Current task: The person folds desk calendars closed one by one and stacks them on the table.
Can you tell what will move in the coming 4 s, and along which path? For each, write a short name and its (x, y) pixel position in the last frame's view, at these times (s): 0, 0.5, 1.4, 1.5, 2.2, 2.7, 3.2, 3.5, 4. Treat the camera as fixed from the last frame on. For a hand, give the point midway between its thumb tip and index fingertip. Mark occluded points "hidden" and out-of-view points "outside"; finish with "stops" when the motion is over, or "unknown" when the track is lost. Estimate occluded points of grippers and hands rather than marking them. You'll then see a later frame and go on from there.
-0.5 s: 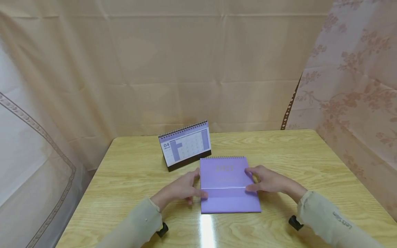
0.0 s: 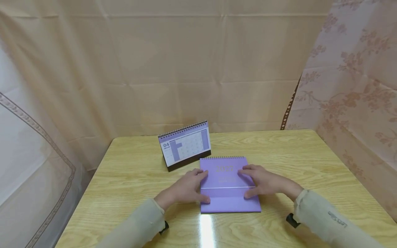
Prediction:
right hand: (241, 182) (241, 185) (239, 185) (239, 185) (239, 185) (239, 185) (228, 161) (224, 144) (218, 130)

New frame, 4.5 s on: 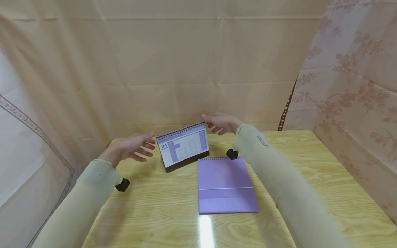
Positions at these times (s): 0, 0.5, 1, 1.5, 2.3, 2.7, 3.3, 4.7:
right hand: (205, 120) (201, 119) (200, 120) (199, 123) (198, 125) stops

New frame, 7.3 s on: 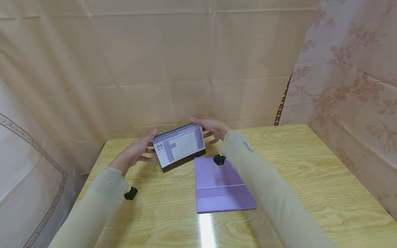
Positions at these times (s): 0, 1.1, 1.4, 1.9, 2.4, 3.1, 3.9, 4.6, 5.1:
left hand: (159, 135) (157, 132) (156, 131) (158, 131) (156, 128) (156, 127) (155, 125) stops

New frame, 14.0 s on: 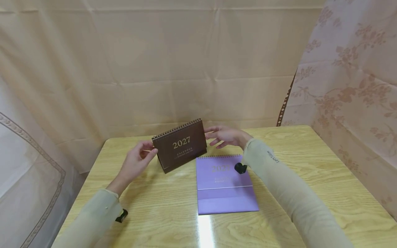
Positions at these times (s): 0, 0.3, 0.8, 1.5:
left hand: (156, 148) (161, 152) (165, 158) (164, 162)

